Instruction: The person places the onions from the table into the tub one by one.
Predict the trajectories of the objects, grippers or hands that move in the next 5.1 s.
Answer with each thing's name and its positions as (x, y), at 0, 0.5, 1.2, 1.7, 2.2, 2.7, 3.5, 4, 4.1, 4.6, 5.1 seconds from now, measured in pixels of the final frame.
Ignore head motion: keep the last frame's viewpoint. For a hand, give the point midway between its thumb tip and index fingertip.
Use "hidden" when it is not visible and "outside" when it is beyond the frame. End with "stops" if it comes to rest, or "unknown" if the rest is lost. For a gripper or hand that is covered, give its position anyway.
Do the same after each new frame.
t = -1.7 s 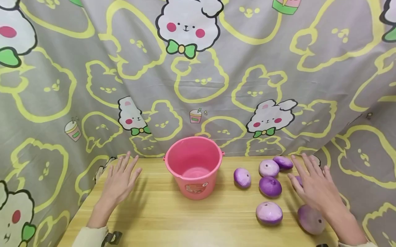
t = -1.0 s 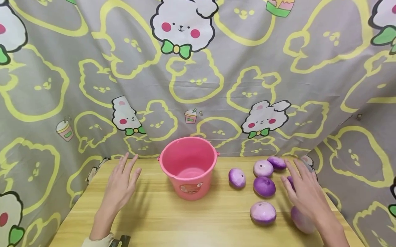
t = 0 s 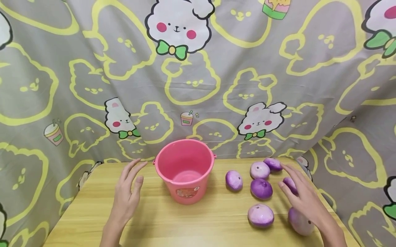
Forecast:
pink plastic bucket: (184, 170) (184, 170) (184, 170) (184, 171) (184, 170) (185, 171) (188, 175) (191, 178) (191, 178) (194, 182) (198, 186)
left hand: (143, 170) (154, 176) (166, 182) (169, 184) (171, 185) (171, 185) (172, 191) (174, 194) (174, 195) (177, 200) (181, 204)
right hand: (282, 174) (282, 176) (275, 179) (274, 180) (266, 190) (266, 196) (262, 202) (258, 210) (257, 211) (254, 214) (254, 218)

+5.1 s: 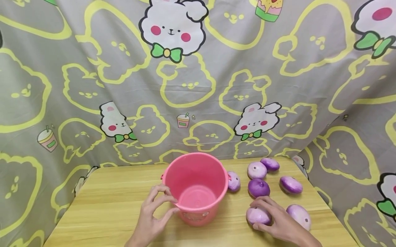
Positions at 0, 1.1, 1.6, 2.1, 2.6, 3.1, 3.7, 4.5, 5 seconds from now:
pink plastic bucket: (196, 188) (197, 198) (198, 203) (199, 201) (199, 200) (199, 200) (199, 199) (200, 201) (200, 202)
purple and white onion: (259, 217) (259, 217) (258, 215) (260, 212) (260, 210) (262, 202) (263, 189) (262, 175) (261, 173)
left hand: (179, 207) (182, 222) (181, 228) (176, 219) (177, 221) (177, 222) stops
right hand: (252, 219) (252, 220) (252, 217) (255, 215) (254, 213) (257, 205) (259, 192) (258, 178) (256, 176)

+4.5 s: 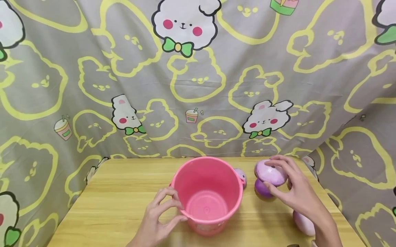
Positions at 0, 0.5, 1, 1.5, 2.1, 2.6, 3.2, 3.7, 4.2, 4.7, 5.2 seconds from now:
purple and white onion: (270, 173) (269, 170) (267, 168) (267, 168) (264, 168) (259, 170) (253, 172) (249, 174) (246, 176) (240, 179) (232, 183)
right hand: (266, 176) (265, 173) (263, 171) (264, 172) (262, 173) (257, 174) (251, 178) (247, 180) (244, 182) (239, 185) (231, 189)

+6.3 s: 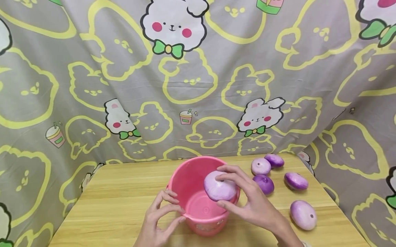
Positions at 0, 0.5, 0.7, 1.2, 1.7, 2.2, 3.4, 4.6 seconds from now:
purple and white onion: (220, 187) (210, 209) stops
right hand: (217, 192) (214, 194) (216, 193) (233, 181) (244, 169) (245, 167) (242, 172) (236, 179)

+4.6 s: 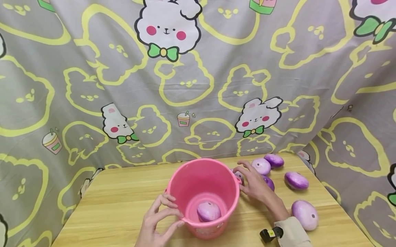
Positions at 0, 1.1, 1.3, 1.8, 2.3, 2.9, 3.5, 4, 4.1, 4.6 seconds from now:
purple and white onion: (238, 178) (238, 177) (238, 177) (238, 175) (240, 171) (243, 167) (245, 165) (246, 161) (246, 161) (247, 158)
right hand: (235, 181) (231, 180) (231, 180) (233, 178) (235, 175) (238, 171) (241, 169) (244, 165) (245, 165) (248, 162)

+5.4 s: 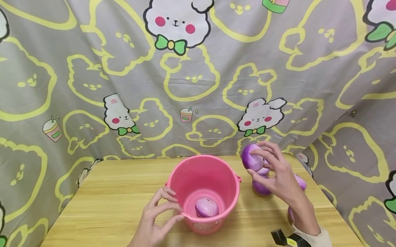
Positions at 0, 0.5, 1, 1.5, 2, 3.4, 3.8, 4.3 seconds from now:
purple and white onion: (252, 158) (250, 160) (247, 162) (240, 166) (234, 169) (203, 193) stops
right hand: (251, 164) (251, 168) (247, 171) (240, 175) (235, 178) (230, 180) (237, 176) (245, 171)

